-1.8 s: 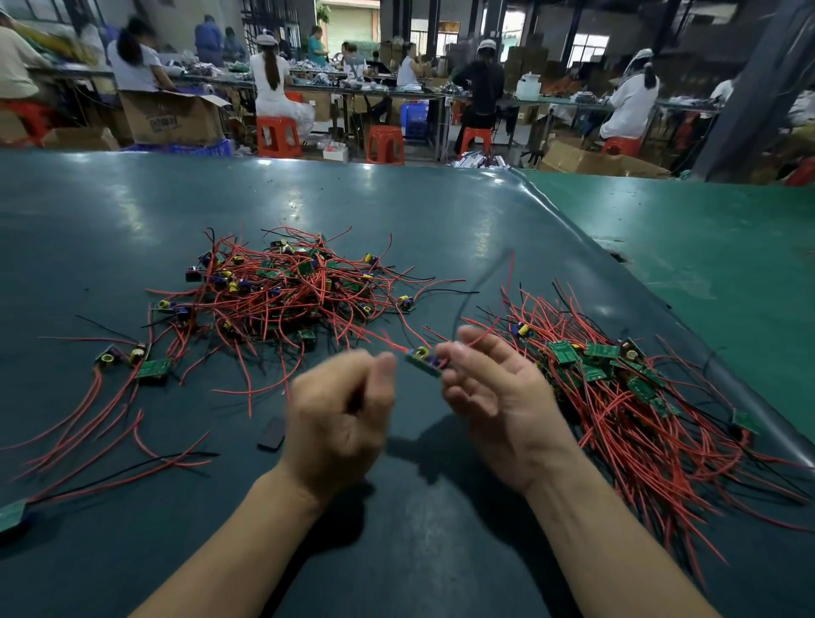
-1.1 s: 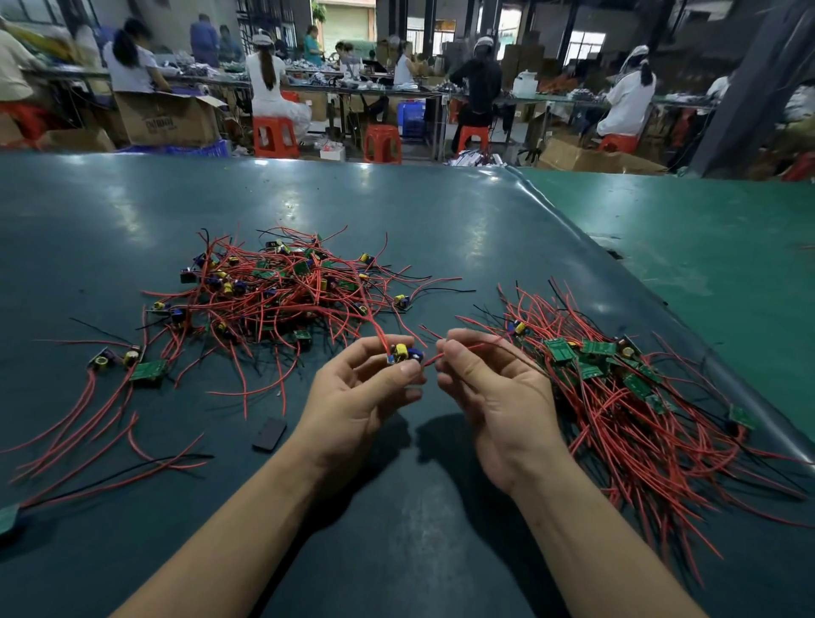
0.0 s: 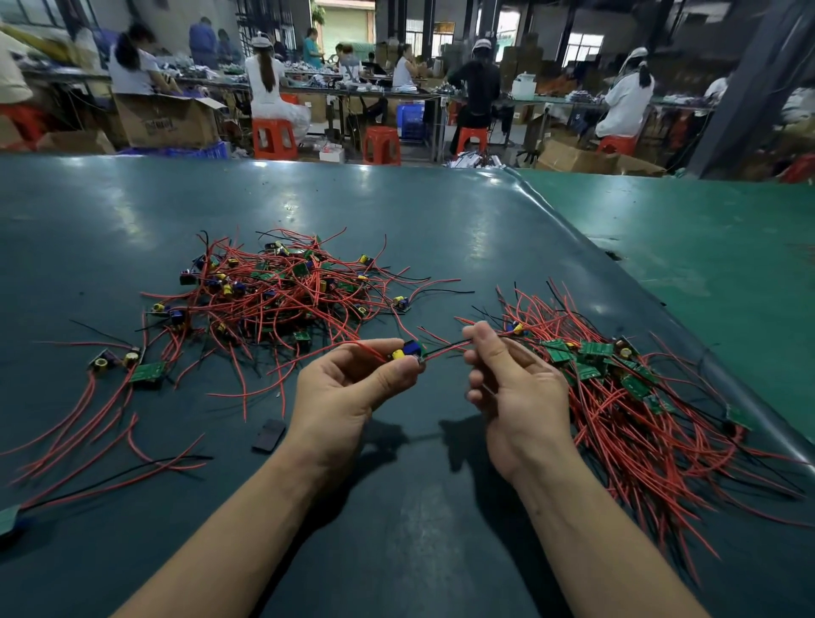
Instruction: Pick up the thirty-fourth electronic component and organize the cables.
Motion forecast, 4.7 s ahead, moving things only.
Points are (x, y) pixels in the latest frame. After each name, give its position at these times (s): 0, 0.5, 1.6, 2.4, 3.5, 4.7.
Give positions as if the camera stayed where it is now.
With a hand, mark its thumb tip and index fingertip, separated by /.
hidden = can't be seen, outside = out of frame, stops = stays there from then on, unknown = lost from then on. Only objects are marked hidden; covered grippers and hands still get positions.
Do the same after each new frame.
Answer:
small circuit board with red and black wires: (407, 352) (411, 356) (394, 348) (405, 352) (362, 360) (414, 439)
left hand: (416, 371)/(410, 345) (411, 376)/(411, 354) (396, 363)/(392, 344) (411, 371)/(405, 349) (360, 330)/(371, 341) (447, 414)/(431, 434)
right hand: (475, 326)/(459, 337) (498, 316)/(478, 350) (478, 324)/(447, 334) (494, 320)/(480, 328) (455, 350)/(451, 359) (505, 330)/(486, 344)

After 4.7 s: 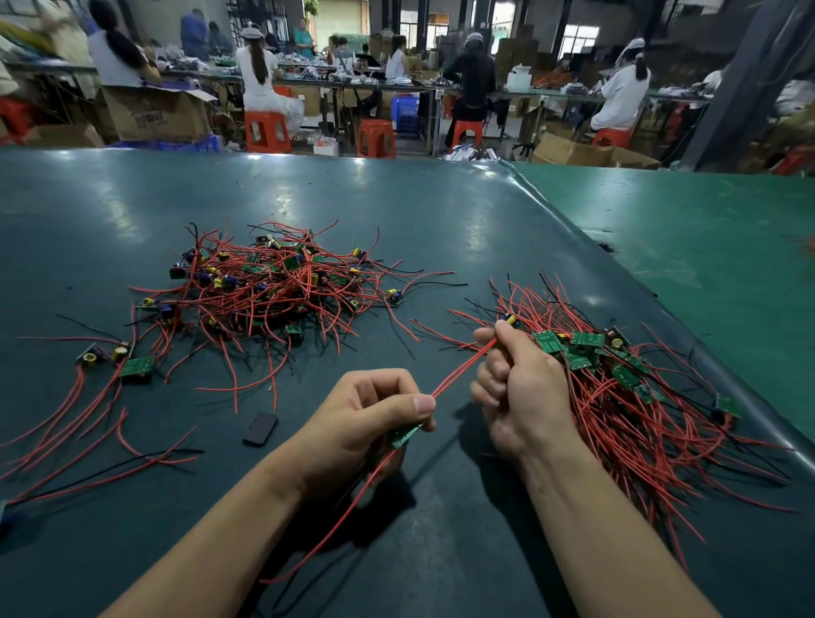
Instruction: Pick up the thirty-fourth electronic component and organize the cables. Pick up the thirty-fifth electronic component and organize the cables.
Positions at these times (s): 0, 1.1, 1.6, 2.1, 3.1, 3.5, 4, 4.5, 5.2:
small circuit board with red and black wires: (405, 431) (528, 385) (528, 385) (528, 385) (528, 385) (528, 385) (528, 385) hidden hidden
small circuit board with red and black wires: hidden hidden hidden hidden (424, 360) (422, 378) (381, 344) (417, 355) (428, 379)
left hand: (437, 405)/(422, 425) (508, 286)/(488, 333) (303, 347)/(289, 327) (305, 360)/(283, 355) (415, 366)/(414, 326) (414, 374)/(421, 345) (370, 350)/(359, 333) (408, 372)/(410, 347) (424, 376)/(426, 378)
right hand: (497, 322)/(478, 335) (415, 388)/(417, 389) (433, 352)/(437, 385) (492, 333)/(484, 343) (436, 338)/(431, 331) (448, 346)/(457, 328) (405, 388)/(400, 344) (431, 347)/(421, 349) (431, 343)/(437, 340)

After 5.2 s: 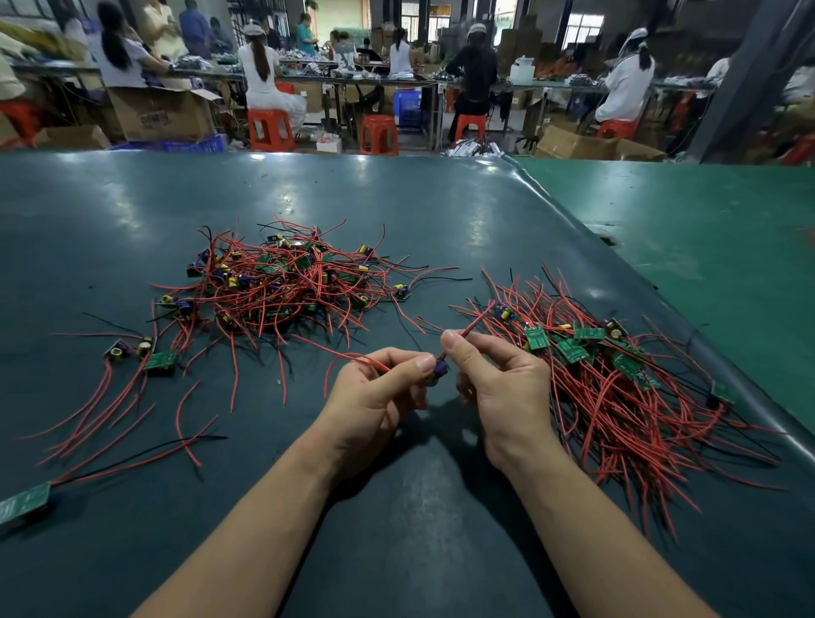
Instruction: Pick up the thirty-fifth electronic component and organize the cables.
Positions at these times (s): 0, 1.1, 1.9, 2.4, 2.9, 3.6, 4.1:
small circuit board with red and black wires: (436, 370) (412, 359) (420, 380) (420, 365) (427, 382) (364, 329) (406, 402)
left hand: (432, 367)/(434, 368) (411, 350)/(425, 347) (431, 379)/(434, 377) (429, 357)/(437, 357) (438, 378)/(425, 383) (362, 316)/(372, 314) (419, 338)/(432, 392)
right hand: (438, 335)/(444, 333) (462, 337)/(468, 322) (520, 315)/(528, 318) (432, 343)/(425, 347) (509, 312)/(503, 317) (541, 312)/(544, 314) (423, 342)/(413, 387)

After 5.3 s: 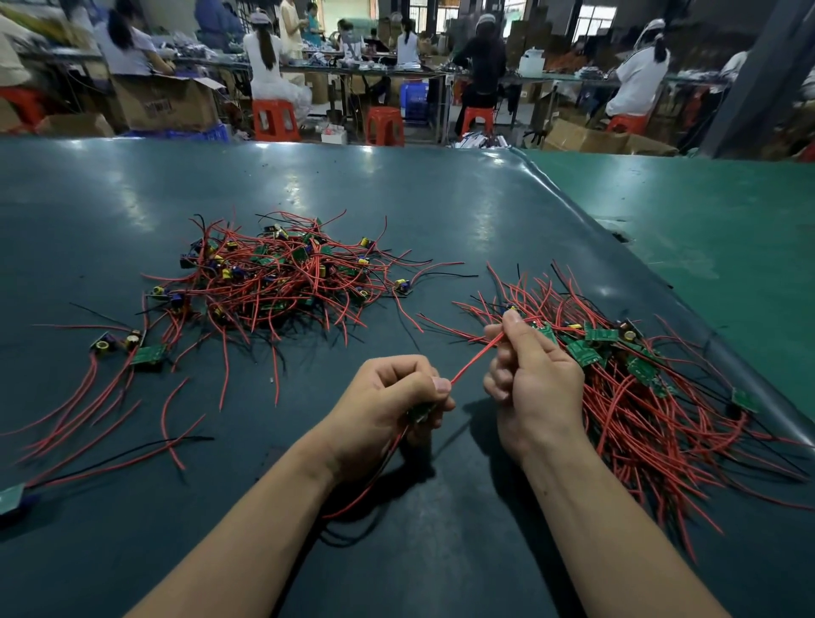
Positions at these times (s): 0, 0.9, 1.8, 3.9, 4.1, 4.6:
small circuit board with red and black wires: (422, 410) (415, 394) (408, 418) hidden hidden hidden
left hand: (448, 390)/(426, 406) (451, 382)/(422, 387) (438, 403)/(415, 412) (443, 285)/(430, 279) (318, 311)/(305, 287) (292, 265)/(298, 254)
right hand: (502, 313)/(487, 329) (457, 330)/(445, 337) (481, 338)/(464, 340) (432, 359)/(440, 389) (430, 359)/(434, 389) (432, 358)/(430, 386)

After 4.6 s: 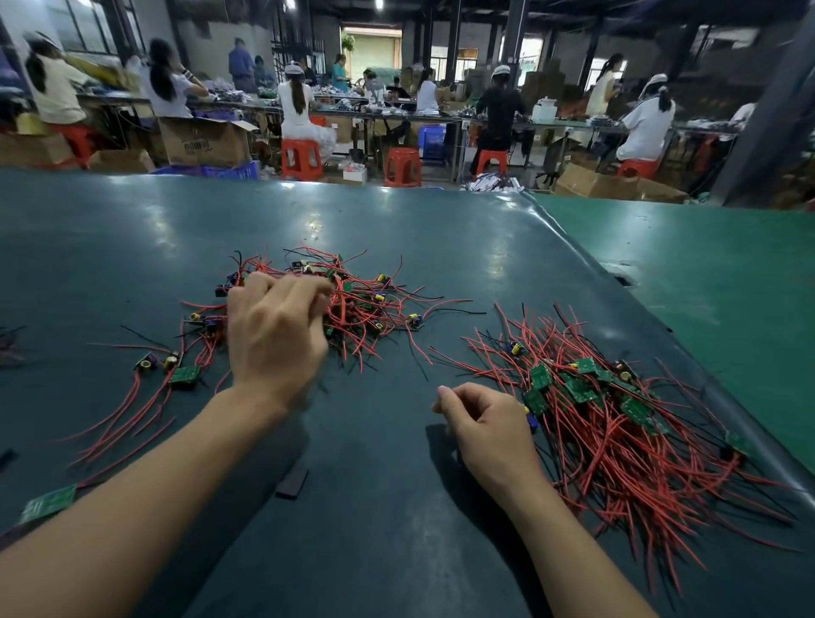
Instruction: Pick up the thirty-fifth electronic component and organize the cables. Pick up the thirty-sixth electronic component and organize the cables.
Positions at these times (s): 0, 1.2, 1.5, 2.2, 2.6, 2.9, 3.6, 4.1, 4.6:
small circuit board with red and black wires: hidden (460, 358) (447, 385) (418, 372) (444, 422) (446, 422) (436, 435) (420, 460) (430, 409)
left hand: (318, 300)/(324, 291) (455, 400)/(451, 409) (418, 361)/(455, 402) (411, 366)/(425, 365) (447, 401)/(464, 412) (456, 400)/(462, 402) (454, 424)/(458, 426) (437, 446)/(438, 451) (444, 401)/(448, 398)
right hand: (440, 389)/(436, 415) (478, 357)/(466, 352) (462, 378)/(464, 347) (450, 386)/(444, 372) (449, 385)/(439, 393) (444, 382)/(439, 396) (456, 379)/(442, 394) (487, 359)/(475, 380) (474, 360)/(467, 353)

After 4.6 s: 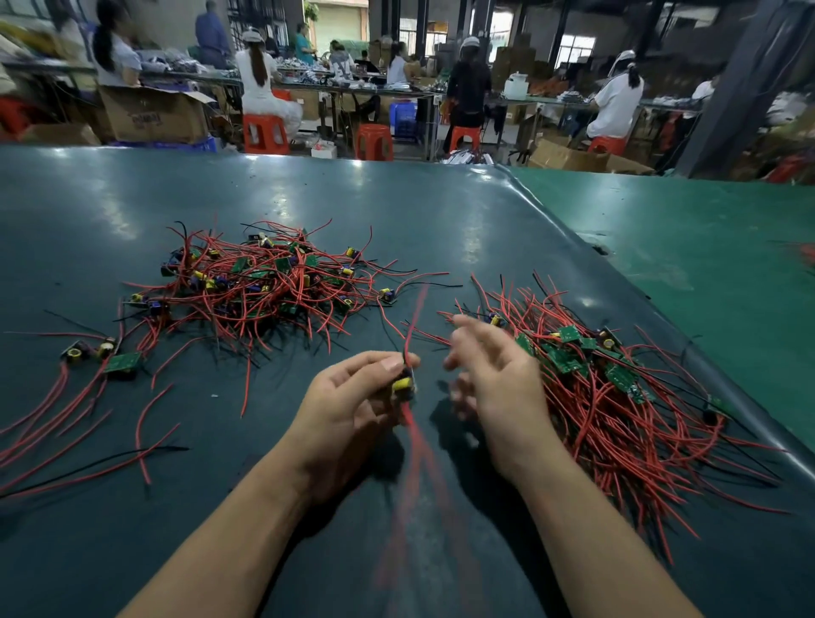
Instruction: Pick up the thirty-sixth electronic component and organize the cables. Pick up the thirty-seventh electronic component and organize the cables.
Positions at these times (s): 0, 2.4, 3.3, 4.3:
small circuit board with red and black wires: (402, 386) (372, 382) hidden hidden
left hand: (418, 376)/(423, 373) (369, 332)/(350, 380) (381, 350)/(375, 377) (364, 340)/(359, 353)
right hand: (450, 332)/(443, 325) (317, 398)/(311, 392) (463, 344)/(443, 384) (392, 384)/(417, 328)

